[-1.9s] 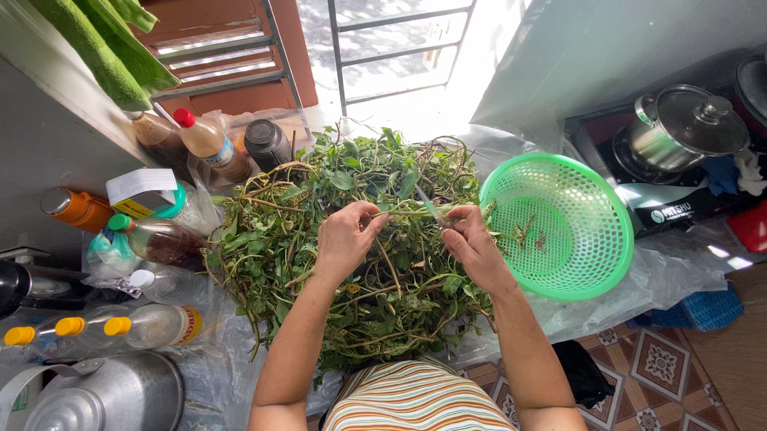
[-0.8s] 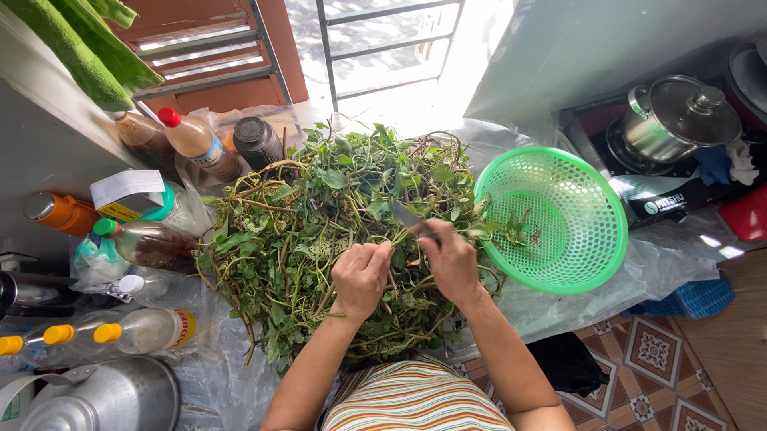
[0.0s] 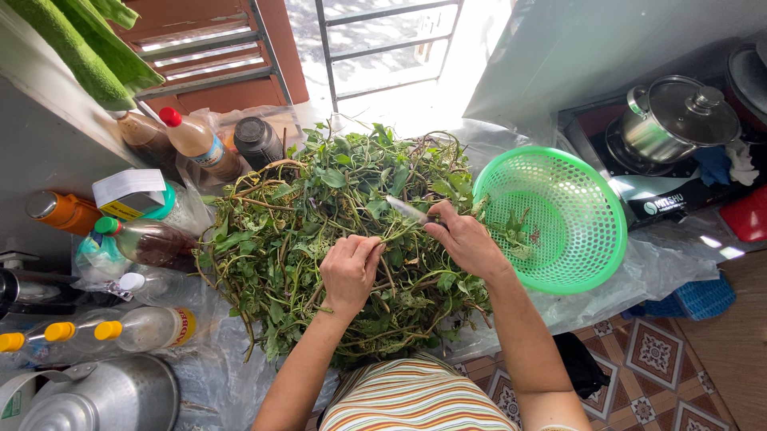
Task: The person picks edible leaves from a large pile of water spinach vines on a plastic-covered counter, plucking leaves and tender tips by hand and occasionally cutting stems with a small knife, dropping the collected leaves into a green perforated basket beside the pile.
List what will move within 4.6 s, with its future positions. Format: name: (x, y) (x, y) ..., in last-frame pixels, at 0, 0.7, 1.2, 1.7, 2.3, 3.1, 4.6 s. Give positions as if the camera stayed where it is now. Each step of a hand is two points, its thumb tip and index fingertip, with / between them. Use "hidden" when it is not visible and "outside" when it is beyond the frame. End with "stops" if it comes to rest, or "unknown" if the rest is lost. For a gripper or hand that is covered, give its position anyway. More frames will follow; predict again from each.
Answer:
small knife with black handle: (415, 213) (451, 214) (411, 199) (451, 205) (428, 214) (397, 226) hidden
thin green water spinach vine: (398, 236) (394, 218) hidden hidden hidden hidden hidden
brown-stemmed water spinach vine: hidden hidden hidden (396, 243) (426, 225) (386, 246) hidden
left hand: (381, 246)/(378, 240) (380, 223)/(378, 221) (341, 250)/(343, 219) (390, 229)/(389, 199) (419, 226)/(422, 235) (373, 223)/(387, 236) (382, 210)/(381, 207)
right hand: (429, 224)/(434, 213) (453, 225)/(454, 192) (422, 215)/(423, 202) (455, 199)/(443, 192) (473, 180)/(477, 178) (407, 239)/(410, 218) (455, 226)/(455, 205)

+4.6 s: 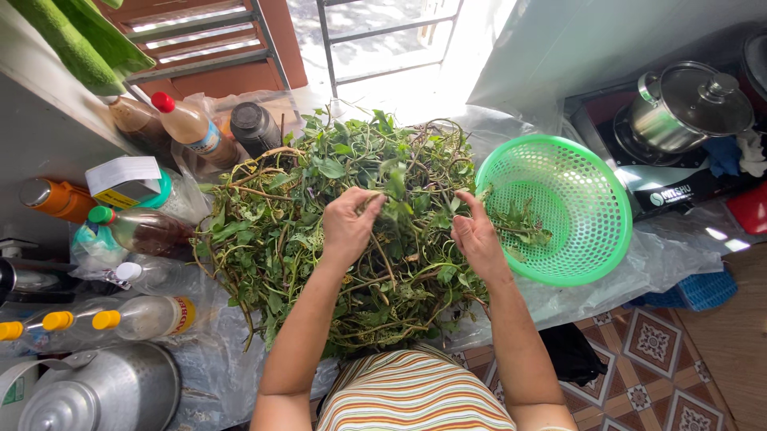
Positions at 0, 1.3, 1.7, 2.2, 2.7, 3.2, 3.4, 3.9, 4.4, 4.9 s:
small knife with black handle: hidden (558, 116) (479, 171) (461, 187) (445, 200) (480, 170) (472, 178) (450, 199) (525, 178) (507, 196)
long branching water spinach vine: (395, 192) (464, 142) (438, 172) (438, 186) (428, 200) (457, 215) (447, 216) (437, 204) (446, 193) (457, 199)
left hand: (382, 199)/(382, 196) (415, 195)/(410, 169) (432, 187)/(429, 156) (412, 205)/(412, 202) (426, 208)/(419, 199) (447, 223)/(446, 222) (429, 227)/(432, 223) (437, 215)/(427, 186) (335, 208)/(325, 154) (430, 196)/(438, 166)
right hand: (457, 216)/(457, 195) (502, 123)/(509, 117) (457, 167)/(448, 170) (492, 223)/(493, 178) (452, 216)/(463, 198) (484, 180)/(495, 175) (514, 162)/(539, 149) (454, 210)/(469, 198) (525, 190)/(535, 186) (511, 206)/(500, 204)

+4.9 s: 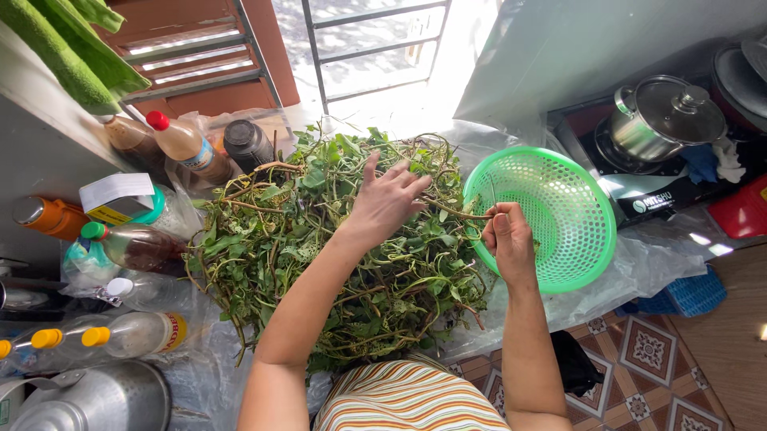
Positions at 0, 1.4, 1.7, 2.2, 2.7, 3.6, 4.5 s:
small knife with black handle: (495, 206) (424, 225) (401, 233) (404, 223) (436, 201) (458, 173) (451, 194)
long branching water spinach vine: (446, 210) (357, 187) (347, 201) (339, 189) (297, 168) (399, 229) (414, 258)
left hand: (420, 208)/(427, 178) (329, 178)/(342, 181) (299, 189)/(315, 188) (300, 192)/(324, 184) (272, 185)/(292, 176) (389, 239)/(400, 246) (409, 261)/(416, 263)
right hand: (498, 215)/(488, 214) (440, 218)/(406, 204) (401, 220)/(387, 216) (423, 213)/(383, 201) (442, 196)/(432, 176) (464, 185)/(466, 186) (455, 206)/(459, 202)

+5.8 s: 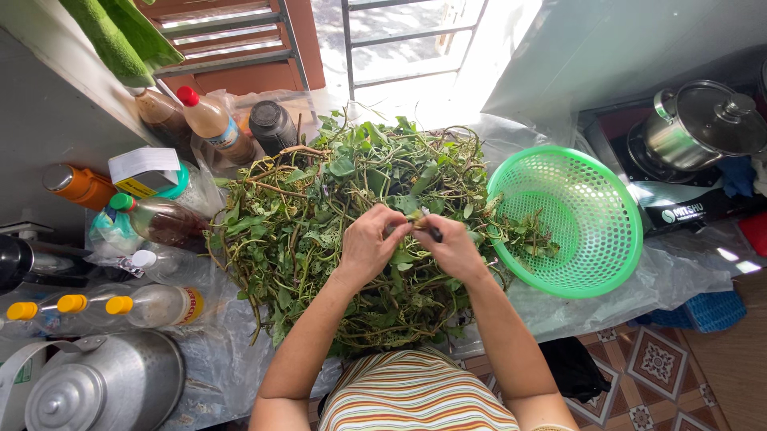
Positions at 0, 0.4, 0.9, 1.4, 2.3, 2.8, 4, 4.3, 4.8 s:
small knife with black handle: (431, 227) (513, 196) (402, 223) (381, 193) (448, 166) (390, 205) (414, 209) (438, 198) (380, 230)
leafy water spinach vine: hidden (376, 189) (333, 195) (356, 225) (324, 222) (320, 240) (331, 206) (317, 207) (340, 216)
left hand: (407, 228)/(400, 223) (389, 206)/(380, 202) (285, 203)/(281, 199) (348, 234)/(355, 241) (259, 226)/(276, 240) (271, 227)/(285, 244) (295, 182)/(302, 185) (277, 175)/(286, 175) (304, 180)/(313, 178)
right hand: (416, 233)/(416, 228) (496, 214)/(535, 180) (412, 240)/(410, 224) (383, 206)/(382, 179) (432, 173)/(453, 142) (399, 180)/(360, 201) (414, 190)/(406, 202) (451, 189)/(425, 170) (394, 208)/(353, 220)

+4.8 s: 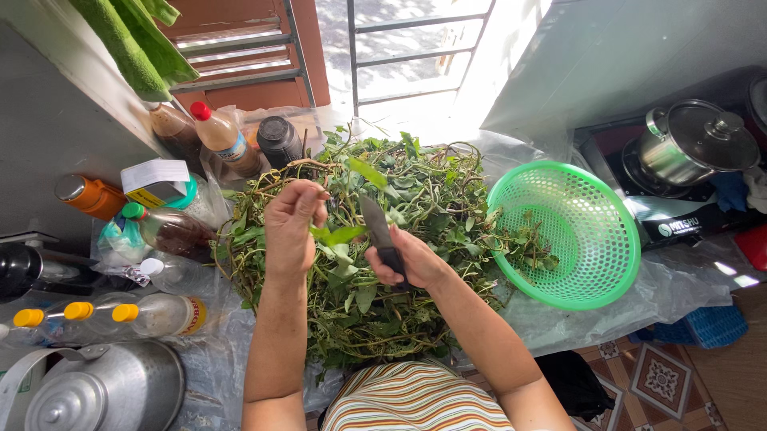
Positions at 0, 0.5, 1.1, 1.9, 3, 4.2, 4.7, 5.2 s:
small knife with black handle: (382, 241) (460, 194) (457, 242) hidden (440, 232) (520, 213) (493, 218) (464, 224)
leafy water spinach vine: (344, 227) (405, 217) (428, 229) (408, 223) (424, 238) (403, 224) (413, 219) (394, 199)
left hand: (310, 192)/(318, 190) (379, 229)/(379, 225) (414, 236)/(421, 232) (412, 239)/(408, 237) (419, 231)/(420, 227) (385, 222)/(390, 224) (402, 232)/(407, 225) (387, 214)/(394, 204)
right hand: (397, 219)/(356, 231) (458, 207)/(477, 195) (474, 242)/(438, 219) (515, 211)/(514, 195) (450, 246)/(453, 211) (533, 201)/(519, 179) (444, 207)/(431, 201) (481, 214)/(447, 202)

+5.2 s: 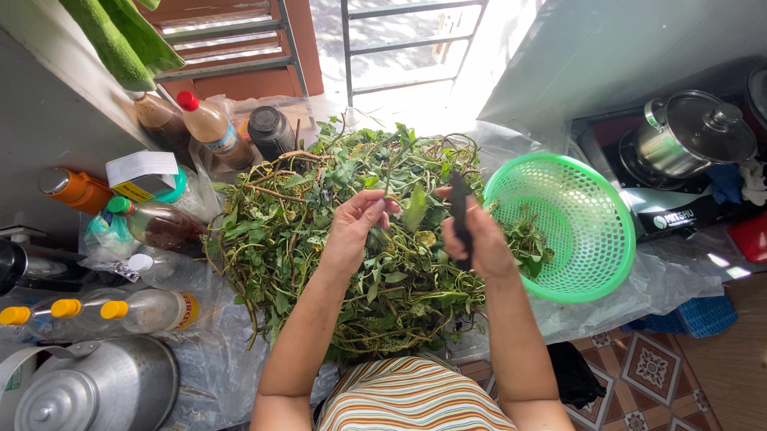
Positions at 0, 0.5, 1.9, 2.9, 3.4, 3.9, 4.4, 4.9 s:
small knife with black handle: (460, 217) (416, 195) (477, 174) (480, 202) (436, 181) (449, 217) (433, 206) (516, 163)
leafy water spinach vine: (389, 192) (404, 214) (423, 235) (407, 233) (415, 227) (415, 237) (414, 224) (404, 232)
left hand: (382, 206)/(389, 196) (403, 220)/(399, 214) (417, 229)/(418, 234) (395, 221)/(392, 215) (399, 221)/(398, 220) (400, 216)/(401, 217) (405, 218)/(401, 217) (378, 200)/(383, 207)
right hand: (478, 207)/(443, 194) (422, 208)/(429, 194) (477, 185)/(484, 177) (497, 190)/(464, 179) (441, 197)/(446, 193) (462, 207)/(435, 198) (439, 201)/(427, 207) (514, 173)/(537, 162)

